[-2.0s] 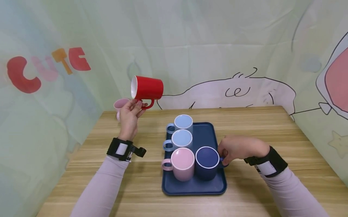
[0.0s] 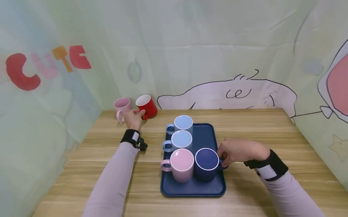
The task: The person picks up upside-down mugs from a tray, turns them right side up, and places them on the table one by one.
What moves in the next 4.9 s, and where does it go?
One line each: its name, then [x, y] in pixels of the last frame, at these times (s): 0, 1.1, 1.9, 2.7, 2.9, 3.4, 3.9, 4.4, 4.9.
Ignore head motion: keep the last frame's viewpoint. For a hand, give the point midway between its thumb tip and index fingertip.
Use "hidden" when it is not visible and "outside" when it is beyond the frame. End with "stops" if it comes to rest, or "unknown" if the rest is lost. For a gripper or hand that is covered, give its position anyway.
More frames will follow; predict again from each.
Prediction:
left hand: [137, 111] [140, 111] [141, 111] [136, 104] [139, 100] [145, 97] [147, 98] [157, 105] [158, 105]

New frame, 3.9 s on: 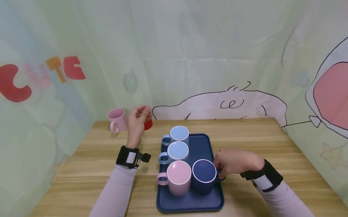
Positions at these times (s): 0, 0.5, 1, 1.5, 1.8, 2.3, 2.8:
dark blue mug: [203, 176] [203, 175] [204, 172] [207, 161] [208, 151] [207, 135] [203, 121]
left hand: [142, 108] [153, 115] [153, 115] [156, 115] [156, 114] [158, 114] [160, 115]
right hand: [212, 176] [210, 176] [214, 170] [215, 161] [218, 154] [214, 141] [208, 131]

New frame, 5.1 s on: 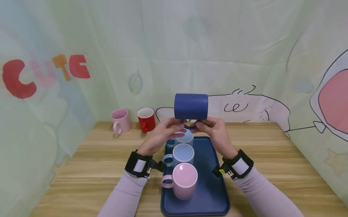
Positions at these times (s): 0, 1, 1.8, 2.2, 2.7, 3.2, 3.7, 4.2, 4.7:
dark blue mug: [191, 107] [190, 108] [192, 109] [192, 109] [192, 109] [189, 107] [185, 104] [182, 102] [182, 102]
left hand: [178, 121] [176, 119] [175, 120] [174, 119] [174, 119] [172, 117] [168, 115] [166, 114] [166, 113]
right hand: [188, 122] [185, 123] [186, 126] [187, 128] [187, 127] [198, 126] [205, 127] [206, 135] [207, 140]

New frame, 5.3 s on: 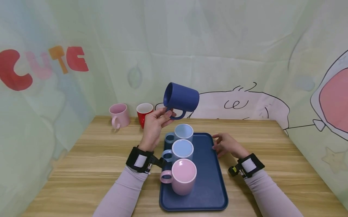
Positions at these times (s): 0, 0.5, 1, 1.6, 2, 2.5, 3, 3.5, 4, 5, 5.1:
dark blue mug: [181, 97] [179, 96] [176, 96] [178, 101] [175, 109] [176, 113] [178, 114] [180, 114] [181, 114] [185, 112] [185, 112]
left hand: [165, 109] [162, 109] [157, 107] [159, 108] [158, 114] [159, 117] [159, 118] [162, 119] [162, 119] [165, 129] [165, 131]

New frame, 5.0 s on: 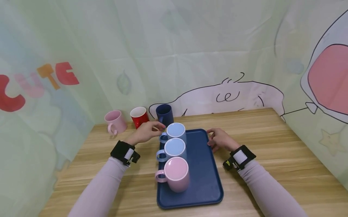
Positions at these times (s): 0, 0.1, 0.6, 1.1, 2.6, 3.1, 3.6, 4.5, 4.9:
light blue mug: [176, 133] [176, 133] [176, 133] [176, 133] [174, 124] [173, 119] [169, 113] [161, 103] [161, 103]
left hand: [158, 130] [158, 132] [161, 135] [161, 135] [157, 126] [156, 122] [153, 118] [146, 112] [149, 113]

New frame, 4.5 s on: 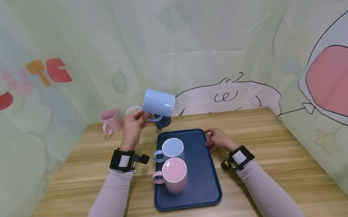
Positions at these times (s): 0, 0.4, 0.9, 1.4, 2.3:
light blue mug: [159, 102] [159, 102] [156, 101] [162, 101] [168, 100]
left hand: [144, 111] [146, 112] [145, 112] [149, 112] [154, 113]
right hand: [198, 137] [198, 138] [198, 137] [198, 138] [186, 123]

